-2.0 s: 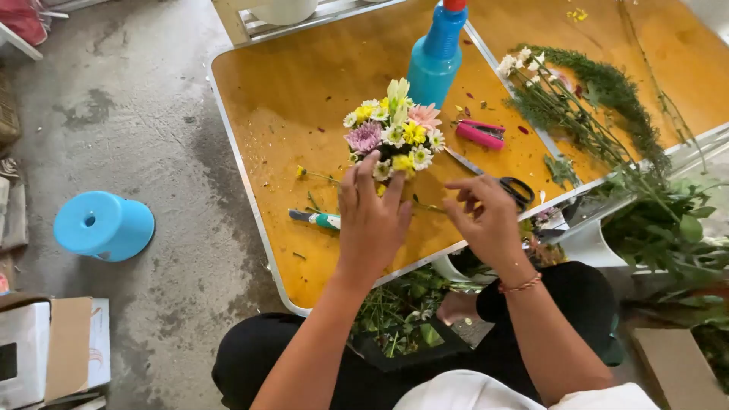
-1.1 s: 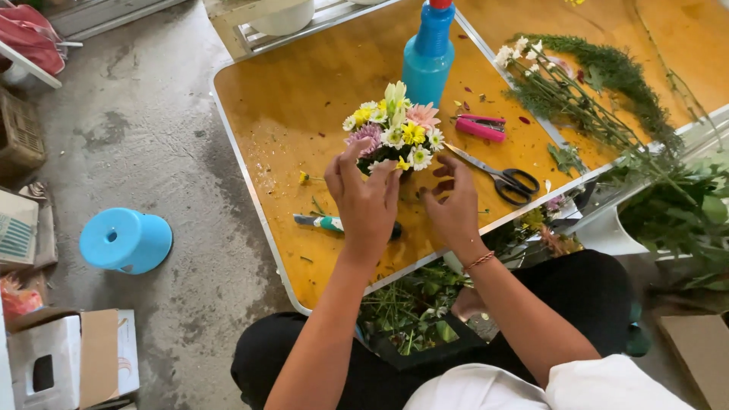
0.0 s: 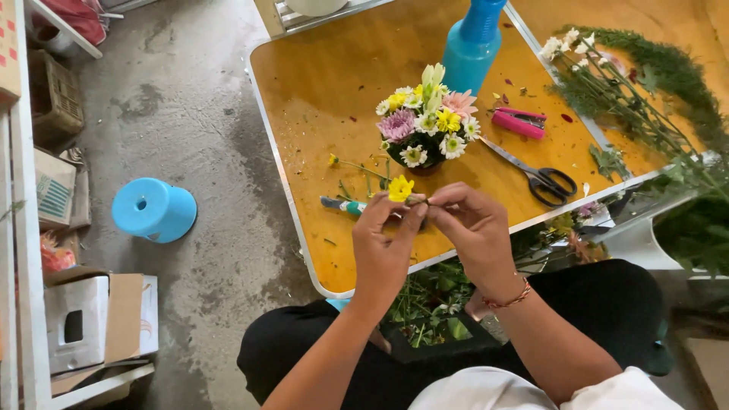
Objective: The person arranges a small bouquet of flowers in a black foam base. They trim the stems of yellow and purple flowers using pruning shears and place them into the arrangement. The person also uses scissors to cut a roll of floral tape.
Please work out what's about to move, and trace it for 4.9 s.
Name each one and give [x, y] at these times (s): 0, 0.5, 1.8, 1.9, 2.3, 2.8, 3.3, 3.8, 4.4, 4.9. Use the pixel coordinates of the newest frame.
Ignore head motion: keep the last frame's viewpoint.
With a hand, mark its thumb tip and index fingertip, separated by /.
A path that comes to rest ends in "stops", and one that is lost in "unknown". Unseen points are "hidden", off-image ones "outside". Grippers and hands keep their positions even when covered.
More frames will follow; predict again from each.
yellow chrysanthemum stem: [402, 190] [248, 180] [239, 198] [244, 195] [291, 193] [336, 205] [345, 212] [344, 214] [343, 215] [325, 188]
green utility knife: [362, 210] [362, 210] [404, 239] [411, 242] [457, 237] [422, 223] [426, 223] [429, 226] [430, 227] [401, 221]
left hand: [425, 206]/[423, 208] [304, 184]/[304, 180] [298, 194]/[296, 192] [303, 191]/[301, 190] [343, 196]/[340, 195] [383, 215]/[379, 208] [389, 217]/[384, 208] [390, 218]/[385, 209] [391, 219]/[386, 213] [362, 206]/[361, 196]
right hand: [424, 206]/[426, 203] [379, 217]/[384, 196] [409, 254]/[394, 221] [415, 256]/[409, 209] [442, 258]/[442, 236] [418, 225]/[409, 192] [418, 222]/[419, 214] [419, 223]/[419, 213] [420, 226]/[421, 219] [368, 221]/[372, 217]

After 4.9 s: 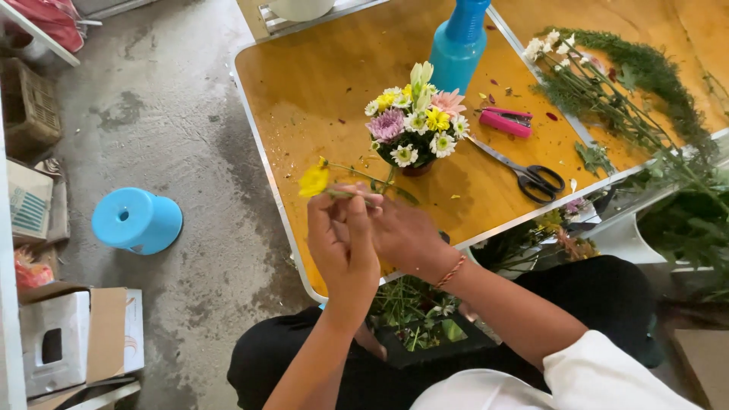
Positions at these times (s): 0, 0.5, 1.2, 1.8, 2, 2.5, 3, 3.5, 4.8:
yellow chrysanthemum stem: [318, 182] [465, 163] [423, 107] [404, 104] [405, 108] [407, 114] [405, 120] [405, 124] [410, 133]
green utility knife: [394, 219] [367, 214] stops
left hand: [357, 202]/[355, 191] [411, 194]/[422, 189] [404, 154]/[407, 140] stops
right hand: [362, 219]/[365, 215] [425, 200]/[428, 188] [437, 146]/[428, 140] [429, 144]/[434, 142] [427, 148]/[435, 142] [429, 148]/[436, 145] [429, 145]/[434, 143] [429, 154]/[437, 151] [437, 156]/[434, 151]

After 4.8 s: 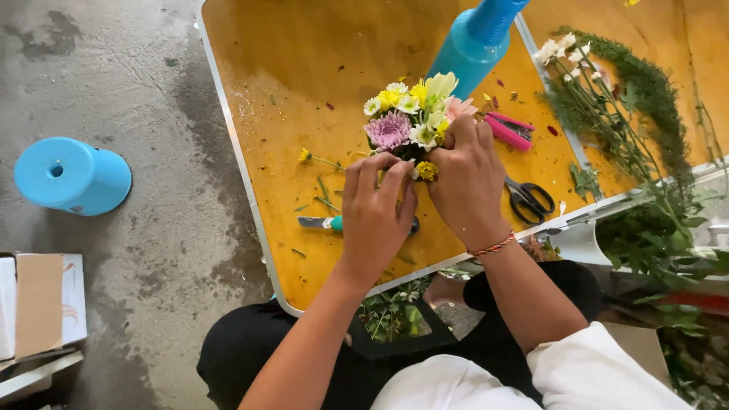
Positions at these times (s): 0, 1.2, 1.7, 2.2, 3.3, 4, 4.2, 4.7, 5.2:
yellow chrysanthemum stem: [426, 171] [422, 168] [439, 154] [462, 136] stops
small yellow flower stem: [306, 155] [306, 155] [306, 155] [306, 155] [306, 155] [296, 182] [266, 207] [368, 199] [387, 233]
green utility knife: [351, 223] [351, 223] [351, 223] [351, 223] [362, 224] [544, 291] [553, 302] [492, 276] [515, 279]
left hand: [408, 177]/[412, 166] [405, 180]/[410, 169] [424, 192]/[435, 172] [365, 153]/[342, 140] [273, 158]/[274, 158] [325, 198]/[340, 191] [307, 214]/[322, 211] [432, 243]/[423, 240] [449, 252]/[442, 244]
right hand: [437, 170]/[435, 166] [437, 162]/[434, 164] [491, 178]/[499, 149] [442, 190]/[457, 159] [380, 237]/[377, 214] [537, 288]/[525, 288] [544, 300]/[538, 300] [458, 275]/[458, 241] [522, 271]/[492, 241]

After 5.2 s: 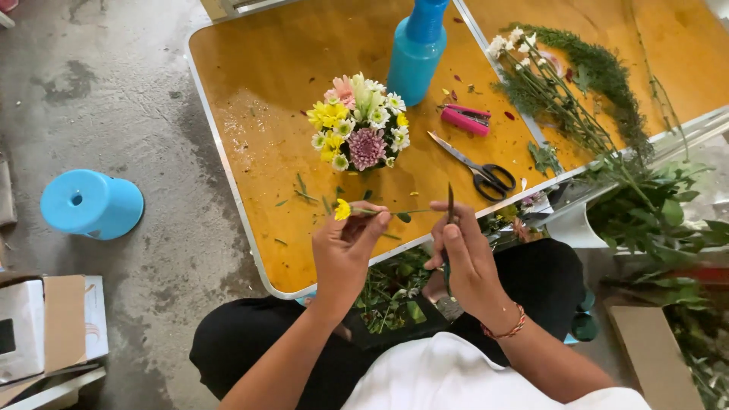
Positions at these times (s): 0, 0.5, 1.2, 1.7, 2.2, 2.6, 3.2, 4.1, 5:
small yellow flower stem: [344, 210] [351, 213] [353, 218] [287, 246] [376, 191] [423, 195] [407, 128] [402, 134] [395, 129]
green utility knife: [449, 233] [422, 237] [422, 239] [412, 232] [376, 220] [351, 212] stops
left hand: [389, 215]/[385, 210] [403, 229]/[400, 224] [405, 232]/[401, 230] [355, 220]/[345, 218] [353, 208]/[351, 202] [380, 209]/[385, 203] [387, 184]/[377, 157] [378, 183]/[371, 160] [374, 184]/[370, 162]
right hand: [454, 226]/[431, 206] [424, 244]/[404, 227] [423, 247]/[409, 242] [406, 239]/[407, 228] [339, 211]/[340, 192] [403, 207]/[403, 194] [399, 130]/[400, 125] [388, 138]/[391, 123] [381, 136]/[388, 122]

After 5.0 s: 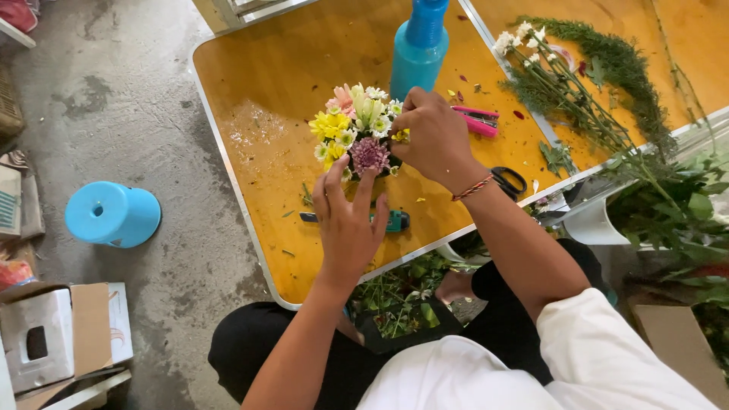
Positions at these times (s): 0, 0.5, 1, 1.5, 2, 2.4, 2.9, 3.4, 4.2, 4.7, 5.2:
left hand: [380, 193]/[375, 171] [381, 193]/[374, 171] [381, 193]/[374, 170] [381, 193]/[377, 170] [383, 194]/[377, 172] [380, 197]/[372, 172] [401, 165]/[401, 147] [387, 134]/[394, 143] [389, 134]/[397, 145] [388, 137]/[392, 145] [380, 135]/[380, 129]
right hand: [386, 142]/[393, 128] [389, 149]/[395, 137] [391, 140]/[392, 137] [390, 147]/[393, 135] [392, 149]/[396, 137] [456, 142]/[457, 106] [474, 274]/[473, 270] [483, 277]/[480, 276] [484, 280]/[480, 279] [480, 275]/[477, 275] [477, 278]/[475, 275]

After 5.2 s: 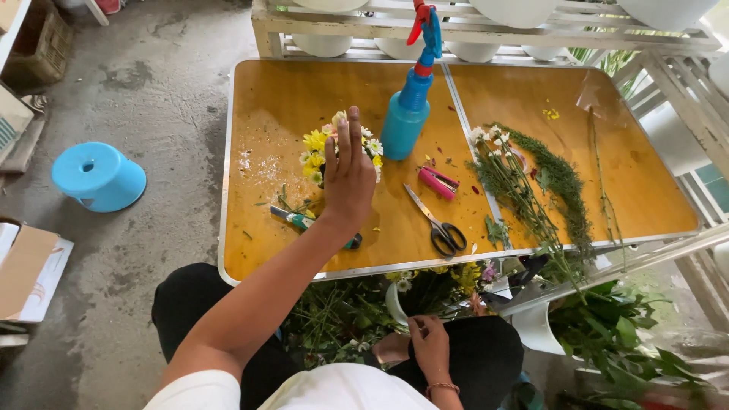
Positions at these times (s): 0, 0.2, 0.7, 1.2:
left hand: [355, 156]/[357, 152] [356, 167]/[359, 161] [222, 310]/[216, 300] [227, 314]/[223, 306]
right hand: [410, 321]/[409, 320] [411, 321]/[409, 321] [374, 233]/[390, 209] [317, 186]/[341, 153]

